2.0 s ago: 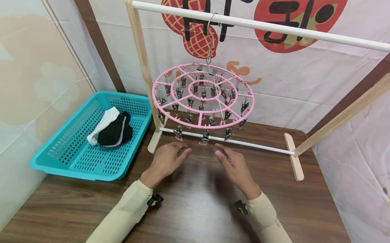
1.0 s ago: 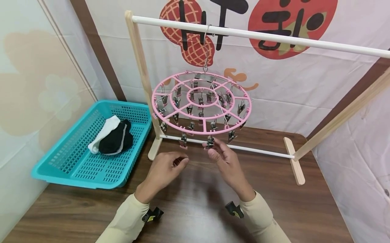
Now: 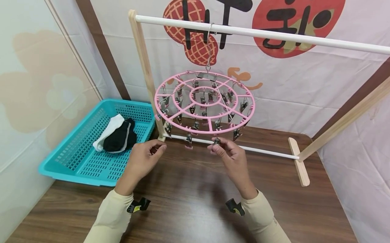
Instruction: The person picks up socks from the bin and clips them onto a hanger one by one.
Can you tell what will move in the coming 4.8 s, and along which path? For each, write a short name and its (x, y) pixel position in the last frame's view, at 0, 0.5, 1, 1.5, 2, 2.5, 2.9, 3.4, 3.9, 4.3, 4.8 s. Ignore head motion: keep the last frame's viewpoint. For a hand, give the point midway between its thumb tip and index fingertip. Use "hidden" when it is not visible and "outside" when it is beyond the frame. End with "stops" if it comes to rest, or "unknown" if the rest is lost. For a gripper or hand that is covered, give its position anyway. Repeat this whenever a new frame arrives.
left hand: (157, 145) (150, 142) (147, 141) (139, 136) (128, 133) (118, 130) (112, 128) (113, 125) (112, 125) (109, 123) (107, 120)

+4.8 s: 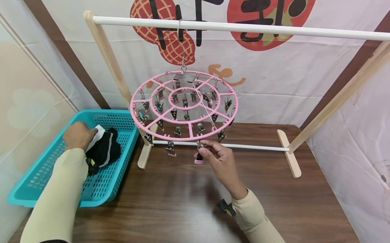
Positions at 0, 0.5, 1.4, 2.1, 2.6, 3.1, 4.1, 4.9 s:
white sock: (97, 134) (98, 132) (97, 128) (91, 128) (84, 124) (88, 126) (91, 135) (97, 150)
left hand: (84, 133) (88, 135) (93, 134) (83, 133) (72, 128) (58, 113) (58, 113) (62, 130)

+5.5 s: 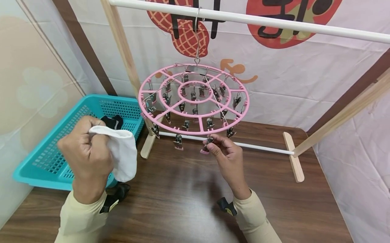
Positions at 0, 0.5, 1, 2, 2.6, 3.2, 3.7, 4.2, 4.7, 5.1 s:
white sock: (122, 153) (141, 159) (163, 162) (193, 163) (197, 165) (202, 166) (202, 164) (203, 157) (202, 167) (205, 160)
left hand: (92, 130) (116, 139) (144, 147) (177, 153) (188, 152) (194, 154) (197, 152) (193, 149) (197, 152) (197, 153)

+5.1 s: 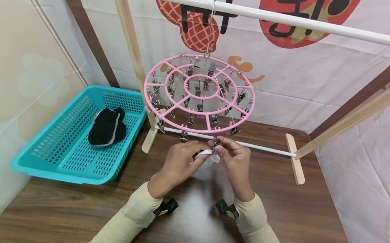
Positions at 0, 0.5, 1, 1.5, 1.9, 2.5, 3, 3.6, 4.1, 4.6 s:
white sock: (210, 159) (212, 160) (211, 162) (214, 165) (215, 164) (217, 159) (219, 157) (222, 159) stops
left hand: (203, 151) (204, 152) (205, 149) (205, 151) (201, 155) (190, 161) (167, 151) (136, 129) (120, 115) (110, 110)
right hand: (206, 142) (212, 141) (213, 138) (213, 136) (215, 135) (217, 134) (218, 133) (220, 132) (221, 132) (224, 132)

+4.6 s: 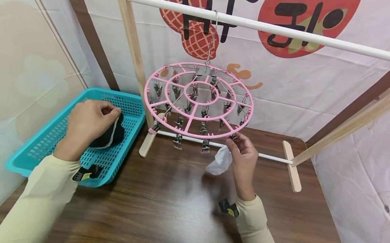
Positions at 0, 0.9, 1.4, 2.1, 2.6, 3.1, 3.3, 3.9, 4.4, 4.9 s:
white sock: (220, 161) (220, 161) (220, 161) (220, 161) (220, 161) (220, 161) (220, 161) (223, 155) (230, 149) (230, 149)
black sock: (105, 136) (105, 136) (105, 136) (105, 136) (115, 129) (116, 127) (116, 127) (109, 126) (101, 126) (108, 118)
left hand: (111, 111) (101, 117) (100, 117) (102, 118) (104, 118) (106, 120) (106, 120) (101, 117) (99, 112) (96, 112)
right hand: (223, 136) (224, 135) (224, 136) (224, 136) (223, 136) (224, 136) (224, 135) (228, 135) (219, 140) (206, 142)

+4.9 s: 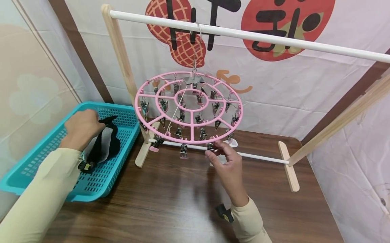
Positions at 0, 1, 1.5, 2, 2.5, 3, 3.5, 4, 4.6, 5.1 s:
black sock: (99, 137) (105, 131) (106, 127) (107, 134) (114, 141) (120, 150) (130, 161) (143, 169) (176, 180) (180, 186)
left hand: (90, 126) (90, 119) (89, 116) (88, 119) (95, 126) (106, 137) (123, 143) (139, 154) (172, 172) (184, 175)

